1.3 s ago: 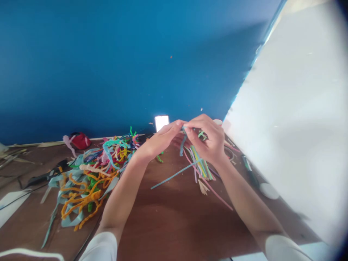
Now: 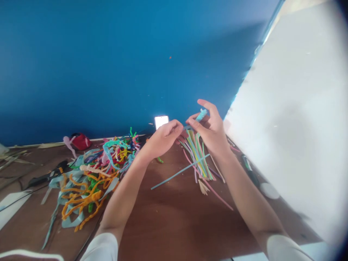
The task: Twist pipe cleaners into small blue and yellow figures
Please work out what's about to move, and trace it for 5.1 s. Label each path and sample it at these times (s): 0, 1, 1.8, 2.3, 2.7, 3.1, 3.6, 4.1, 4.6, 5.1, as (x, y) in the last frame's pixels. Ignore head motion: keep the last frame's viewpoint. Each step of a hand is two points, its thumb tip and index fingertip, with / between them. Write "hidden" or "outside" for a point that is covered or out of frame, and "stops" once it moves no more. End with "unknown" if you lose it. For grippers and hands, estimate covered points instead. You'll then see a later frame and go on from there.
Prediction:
light blue twisted pipe cleaner figure: (199, 118) (198, 120) (194, 120) (195, 122) (197, 122) (199, 119) (196, 123) (197, 124) (194, 120) (191, 122)
left hand: (186, 127)/(185, 133) (192, 139)/(188, 148) (188, 132)/(187, 142) (178, 128)/(180, 130) (181, 130)/(183, 121) (184, 129)/(188, 135) (181, 131)/(182, 134) (178, 128)/(182, 132) (180, 131)/(182, 134) (176, 134)/(185, 131)
right hand: (190, 121)/(197, 101) (193, 117)/(200, 99) (188, 122)/(190, 113) (188, 123)/(189, 127) (189, 122)/(190, 127) (193, 119)/(193, 123) (189, 127)/(188, 129) (188, 125)/(187, 127) (191, 121)/(192, 118) (190, 121)/(190, 122)

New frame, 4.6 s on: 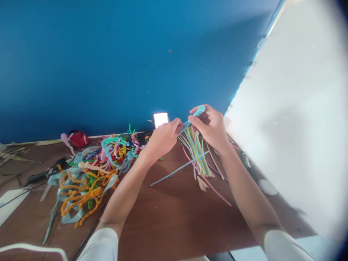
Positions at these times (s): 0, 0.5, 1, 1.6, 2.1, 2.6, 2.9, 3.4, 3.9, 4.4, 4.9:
light blue twisted pipe cleaner figure: (194, 116) (191, 119) (178, 119) (167, 123) (166, 123) (154, 115) (147, 112) (153, 115) (169, 115) (156, 116) (151, 115)
long light blue pipe cleaner: (179, 169) (179, 169) (179, 169) (174, 173) (178, 178) (193, 147) (212, 144) (208, 146) (178, 142) (181, 135) (183, 135)
left hand: (179, 127)/(181, 130) (175, 130)/(184, 127) (179, 128)/(179, 132) (172, 133)/(171, 136) (170, 134)/(169, 138) (163, 127)/(162, 126) (162, 123)/(157, 122) (170, 115)/(177, 118) (184, 116)/(187, 112) (171, 112)/(186, 121) (170, 112)/(180, 123)
right hand: (191, 117)/(192, 114) (189, 117)/(190, 118) (185, 119)/(180, 113) (182, 179)/(180, 177) (182, 177)/(180, 177) (191, 144)/(192, 149) (197, 142)/(193, 146) (191, 146)/(185, 145) (176, 143)/(184, 158) (174, 139)/(173, 148) (176, 144)/(175, 142)

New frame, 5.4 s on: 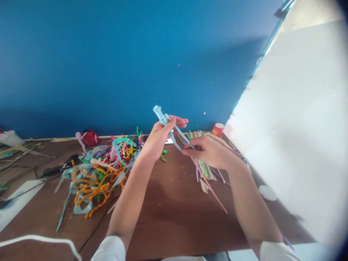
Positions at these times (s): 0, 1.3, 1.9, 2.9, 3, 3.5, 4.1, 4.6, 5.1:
light blue twisted pipe cleaner figure: (162, 117) (191, 143) (189, 135) (192, 138) (193, 139) (190, 139) (187, 138) (186, 137) (180, 130)
long light blue pipe cleaner: (186, 141) (188, 151) (195, 152) (202, 128) (203, 127) (203, 126) (202, 129) (202, 127) (200, 125)
left hand: (178, 116)/(183, 124) (181, 139)/(190, 135) (184, 140)/(186, 142) (196, 141)/(192, 152) (196, 144)/(192, 155) (194, 145)/(194, 149) (191, 144)/(190, 147) (189, 141)/(185, 149) (184, 136)/(181, 146)
right hand: (183, 151)/(189, 157) (193, 149)/(193, 153) (204, 128)/(206, 139) (207, 121)/(204, 126) (208, 121)/(206, 125) (211, 118)/(208, 122) (213, 119)/(210, 122) (214, 119)/(210, 122) (218, 115)/(210, 122)

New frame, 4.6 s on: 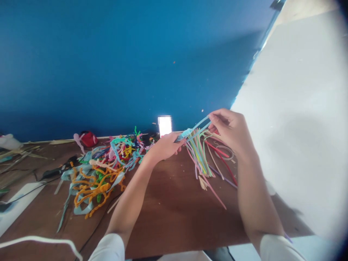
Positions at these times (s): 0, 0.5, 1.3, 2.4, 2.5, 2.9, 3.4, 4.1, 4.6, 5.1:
light blue twisted pipe cleaner figure: (184, 135) (178, 128) (173, 122) (164, 119) (166, 120) (165, 122) (175, 126) (175, 128) (181, 129) (179, 129)
long light blue pipe cleaner: (200, 125) (198, 122) (204, 117) (208, 117) (215, 119) (221, 122) (222, 119) (217, 119) (213, 119) (218, 131)
left hand: (187, 139)/(184, 147) (183, 134)/(180, 144) (182, 129)/(181, 132) (184, 126)/(183, 124) (187, 128)/(186, 126) (189, 131)/(188, 131) (192, 134)/(191, 137) (187, 134)/(186, 139) (190, 132)/(190, 138) (194, 138)/(189, 147)
right hand: (211, 116)/(208, 119) (215, 112)/(208, 119) (224, 107)/(216, 117) (211, 114)/(205, 118) (202, 121)/(197, 120) (190, 136)/(188, 128) (191, 131)/(194, 130) (193, 129)/(195, 130) (193, 129)/(195, 129) (193, 147)/(194, 137)

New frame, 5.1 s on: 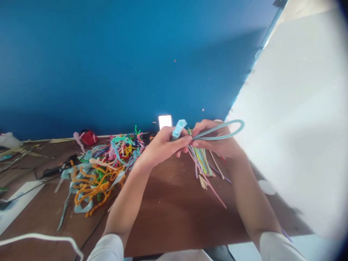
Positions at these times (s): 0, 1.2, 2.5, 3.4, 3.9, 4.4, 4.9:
light blue twisted pipe cleaner figure: (179, 129) (174, 131) (178, 136) (178, 137) (179, 137) (176, 134) (177, 136)
long light blue pipe cleaner: (218, 131) (210, 126) (216, 130) (213, 130) (211, 130) stops
right hand: (193, 147)/(194, 138) (206, 128)/(206, 128) (226, 122)/(223, 129) (238, 119)/(226, 121) (226, 118)/(216, 123) (222, 116)/(209, 125) (224, 117)/(210, 126)

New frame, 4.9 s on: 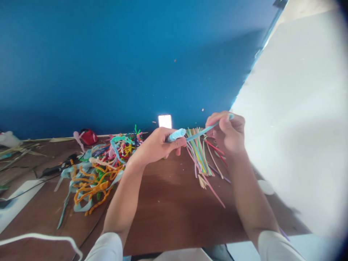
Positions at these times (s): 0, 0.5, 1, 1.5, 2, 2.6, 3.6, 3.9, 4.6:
long light blue pipe cleaner: (208, 129) (208, 131) (207, 131) (208, 129) (207, 130) (207, 129) (204, 128) (203, 128) (208, 122)
left hand: (188, 141)/(184, 149) (187, 141)/(184, 149) (188, 140)/(184, 149) (187, 140)/(184, 150) (187, 141)/(184, 149) (187, 140)/(184, 149) (186, 139)/(182, 148) (187, 139)/(184, 149) (186, 137)/(183, 136)
right hand: (224, 117)/(210, 125) (230, 117)/(212, 127) (232, 113)/(212, 126) (234, 112)/(212, 124) (233, 112)/(212, 123) (233, 110)/(211, 123) (229, 109)/(210, 121) (223, 108)/(209, 121) (211, 116)/(203, 123)

